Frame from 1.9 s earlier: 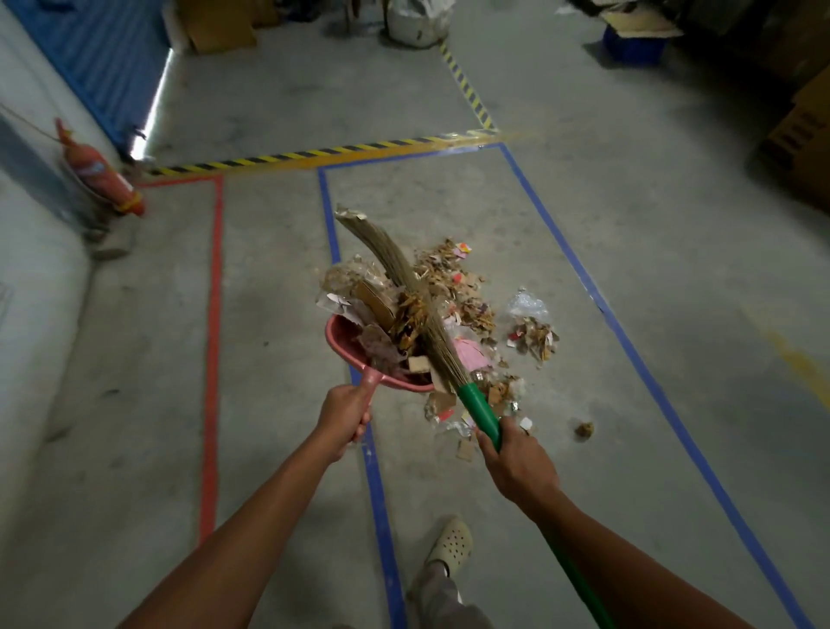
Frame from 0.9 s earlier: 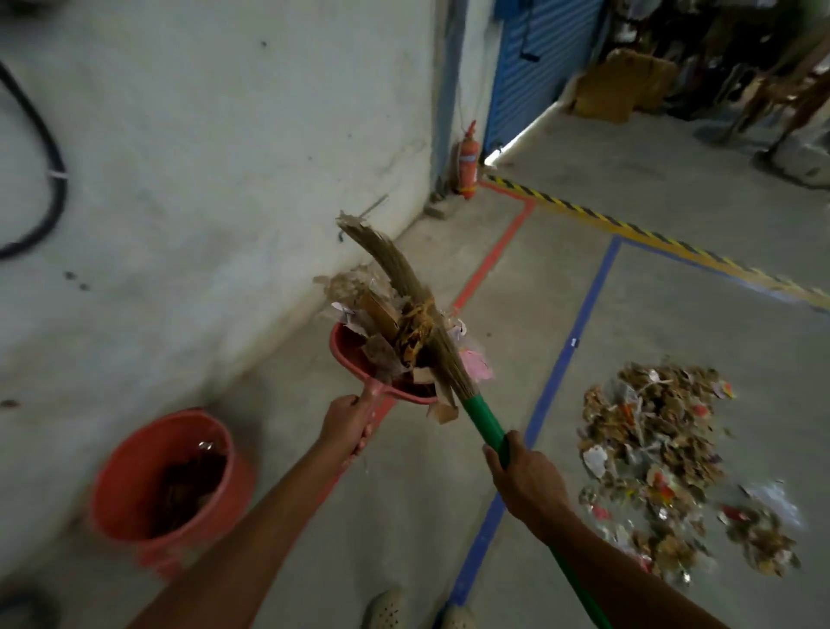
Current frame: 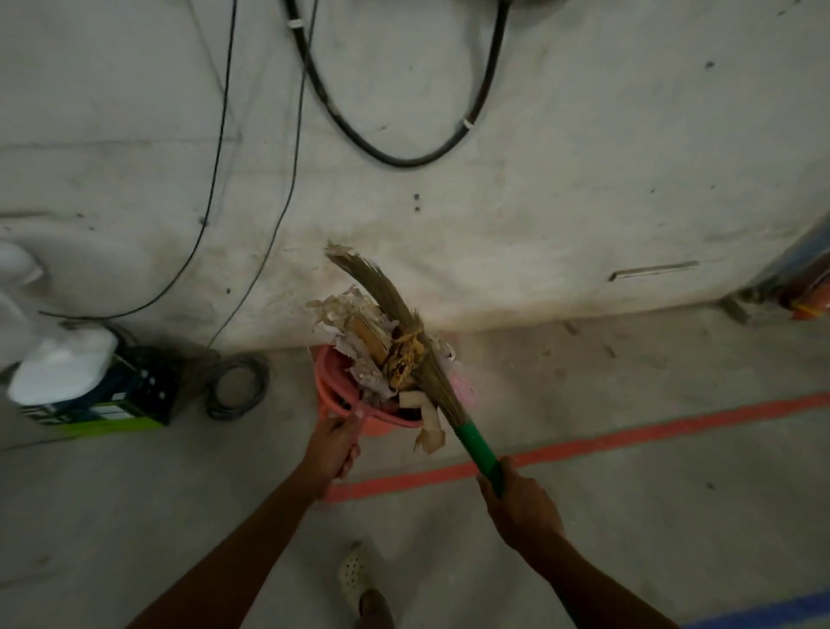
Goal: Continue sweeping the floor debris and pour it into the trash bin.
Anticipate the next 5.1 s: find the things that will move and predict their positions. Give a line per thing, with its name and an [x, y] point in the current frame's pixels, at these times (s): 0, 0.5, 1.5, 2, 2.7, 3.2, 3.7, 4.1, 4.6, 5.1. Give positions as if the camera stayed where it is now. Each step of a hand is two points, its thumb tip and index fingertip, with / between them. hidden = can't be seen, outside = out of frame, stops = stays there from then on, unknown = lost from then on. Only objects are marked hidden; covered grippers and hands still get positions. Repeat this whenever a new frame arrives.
pink plastic dustpan: [366, 388] [321, 342] [350, 345] [349, 348] [347, 350] [348, 319] [380, 287] [468, 307] [725, 569] outside
grass broom with green handle: [459, 420] [395, 363] [410, 360] [397, 357] [388, 351] [393, 342] [418, 350] [510, 423] outside outside
paper, cardboard and wrapper debris: [383, 353] [334, 312] [362, 330] [371, 332] outside stops
left hand: [362, 408]/[358, 442] [316, 356]/[311, 382] [350, 352]/[348, 359] unknown
right hand: [481, 473]/[496, 465] [409, 399]/[421, 403] [422, 376]/[432, 379] [407, 375]/[417, 378] [397, 371]/[407, 376] [398, 364]/[410, 371] [404, 383]/[415, 396] [472, 461]/[483, 480] outside outside

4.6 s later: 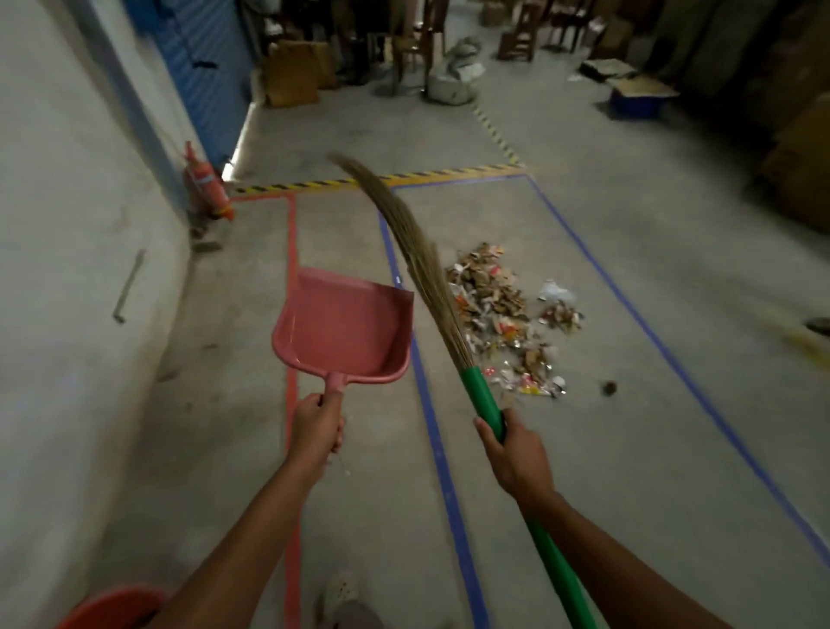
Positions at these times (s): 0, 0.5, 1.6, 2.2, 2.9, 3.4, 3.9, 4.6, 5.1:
pink plastic dustpan: [344, 329] [478, 258] [570, 294] [532, 347] [502, 375] [485, 366] [481, 359] [475, 388] [479, 351]
grass broom with green handle: [467, 367] [577, 319] [652, 353] [595, 404] [566, 407] [535, 374] [547, 378] [555, 410] [548, 358]
paper, cardboard and wrapper debris: [499, 314] [499, 314] [499, 314] [499, 314] [499, 314] [484, 305] [493, 300] [495, 306] [495, 291]
left hand: [338, 385]/[340, 409] [464, 295]/[459, 312] [557, 307]/[550, 316] [520, 356]/[510, 366] [487, 377]/[475, 383] [474, 372]/[462, 380] [470, 366]/[459, 379] [469, 397]/[460, 411] [471, 361]/[461, 373]
right hand: [478, 419]/[493, 424] [570, 353]/[582, 371] [644, 366]/[642, 382] [594, 418]/[599, 430] [562, 418]/[564, 431] [536, 388]/[542, 397] [551, 394]/[559, 404] [566, 422]/[577, 429] [556, 373]/[565, 380]

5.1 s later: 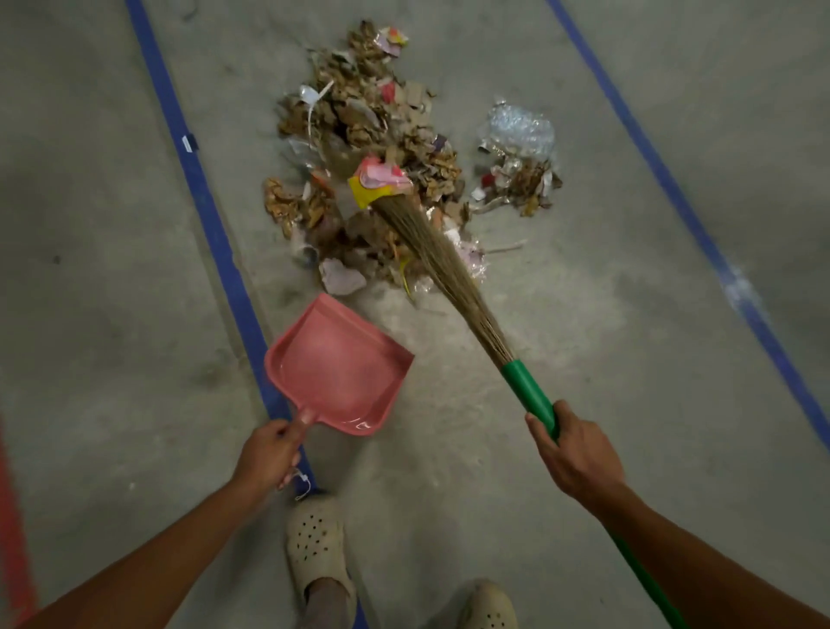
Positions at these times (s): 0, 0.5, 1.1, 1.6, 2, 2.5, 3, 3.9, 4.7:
pink plastic dustpan: [338, 366] [301, 324] [334, 296] [359, 297] [338, 283] [350, 283] [304, 314] [335, 305] [361, 337]
grass broom with green handle: [508, 364] [522, 328] [470, 305] [460, 328] [456, 275] [423, 324] [491, 307] [500, 332] [473, 374]
paper, cardboard and wrapper debris: [370, 175] [365, 155] [380, 178] [382, 184] [371, 189] [363, 189] [367, 211] [380, 211] [375, 241]
left hand: [315, 410]/[294, 446] [276, 351]/[258, 391] [305, 310]/[283, 339] [346, 313]/[333, 343] [322, 297]/[309, 330] [343, 295]/[335, 323] [278, 334]/[257, 365] [316, 327]/[298, 356] [334, 349]/[311, 377]
right hand: [530, 414]/[550, 427] [529, 367]/[543, 390] [473, 330]/[485, 350] [469, 363]/[481, 373] [458, 300]/[466, 321] [433, 351]/[447, 368] [496, 335]/[509, 353] [505, 366]/[517, 386] [473, 405]/[485, 425]

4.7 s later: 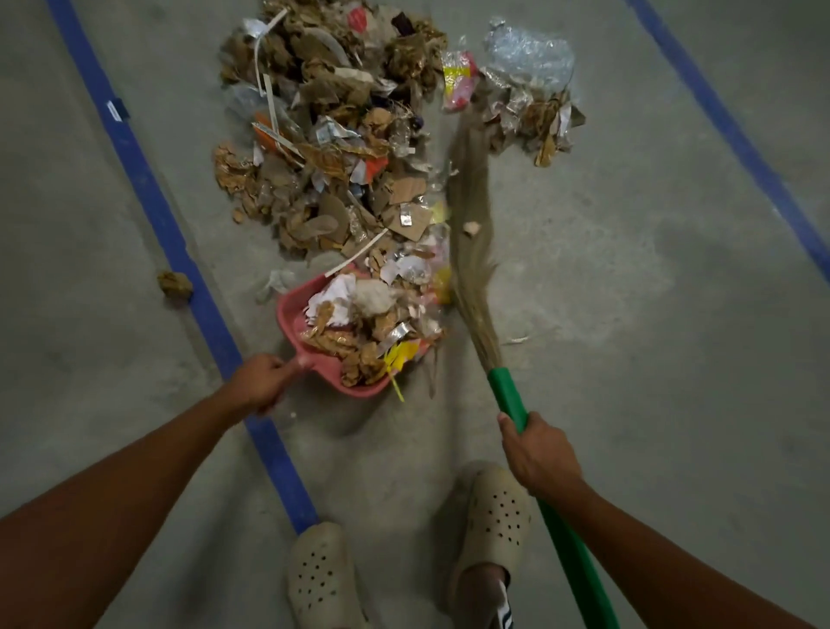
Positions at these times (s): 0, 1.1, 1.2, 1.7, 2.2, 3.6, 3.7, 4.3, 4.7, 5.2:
pink plastic dustpan: [348, 335] [338, 271] [334, 265] [251, 198] hidden hidden hidden hidden hidden hidden
grass broom with green handle: [497, 370] [429, 319] [435, 318] [523, 326] hidden hidden hidden hidden hidden hidden
paper, cardboard and wrapper debris: [348, 201] [347, 251] [345, 244] [282, 142] hidden hidden hidden hidden hidden hidden
left hand: [313, 354]/[288, 393] [331, 288]/[325, 328] [327, 288]/[318, 333] [229, 256]/[199, 365] unknown
right hand: [501, 411]/[517, 433] [440, 354]/[463, 373] [448, 361]/[473, 379] [573, 442]/[614, 465] unknown

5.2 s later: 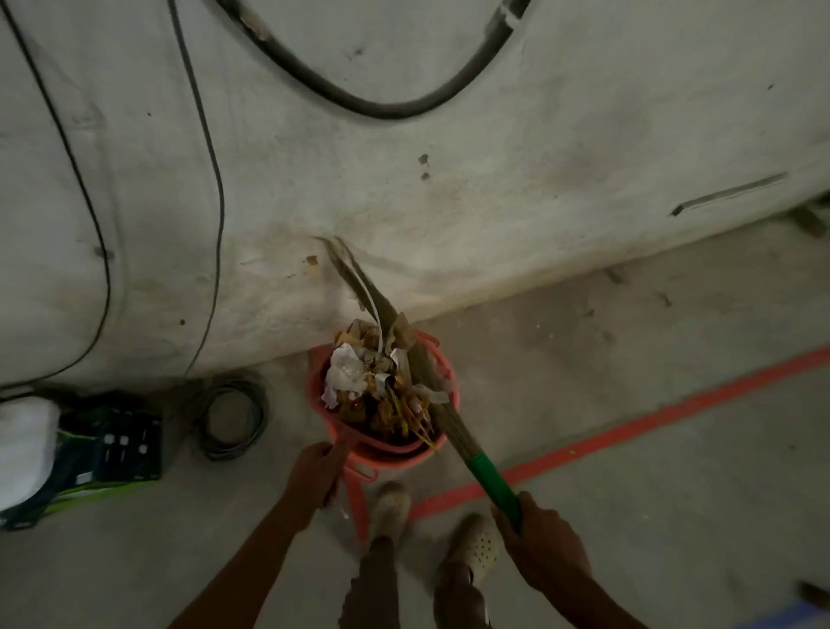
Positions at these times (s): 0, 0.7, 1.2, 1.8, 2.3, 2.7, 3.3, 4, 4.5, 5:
pink plastic dustpan: [370, 407] [356, 399] [347, 394] [331, 376] [417, 333] [630, 419] outside outside outside outside
grass broom with green handle: [475, 458] [442, 422] [447, 424] [430, 438] [496, 448] outside outside hidden outside outside
paper, cardboard and wrapper debris: [383, 386] [381, 383] outside stops
left hand: [348, 437]/[338, 469] [357, 401]/[349, 420] [348, 408]/[339, 409] [324, 399]/[312, 410] [383, 374]/[361, 404] [542, 477]/[507, 483] outside outside outside outside
right hand: [491, 506]/[512, 513] [457, 450]/[467, 461] [460, 456]/[475, 466] [440, 481]/[461, 492] [482, 513]/[496, 532] outside outside unknown

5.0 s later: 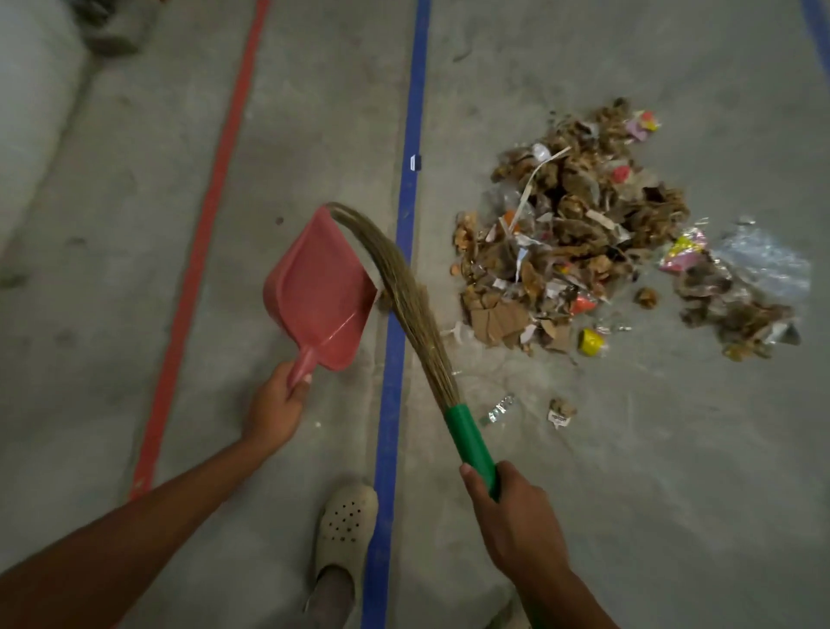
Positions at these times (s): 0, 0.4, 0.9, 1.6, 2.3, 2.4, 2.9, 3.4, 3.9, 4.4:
pink plastic dustpan: [320, 293] [336, 324] [413, 318] [407, 368] [493, 390] [505, 380] [449, 306] [388, 271] [494, 297] [559, 323]
grass broom with green handle: [454, 407] [453, 403] [512, 408] [540, 448] [667, 512] [687, 514] [690, 527] [484, 383] [641, 456] [816, 544]
paper, cardboard and wrapper debris: [571, 231] [571, 231] [565, 234] [564, 239] [582, 240] [594, 230] [622, 211] [575, 221] [603, 208] [681, 192]
left hand: [304, 376]/[305, 372] [326, 392]/[327, 397] [384, 384]/[387, 388] [370, 434]/[372, 441] [457, 454]/[456, 469] [470, 444]/[465, 463] [409, 366]/[401, 385] [348, 304]/[335, 324] [459, 310]/[431, 326] [502, 340]/[490, 365]
right hand: [466, 463]/[483, 488] [454, 437]/[462, 461] [515, 454]/[521, 471] [543, 494]/[548, 514] [675, 564]/[684, 596] [698, 576]/[704, 606] [716, 610]/outside [487, 410]/[498, 437] [647, 495]/[652, 528] outside

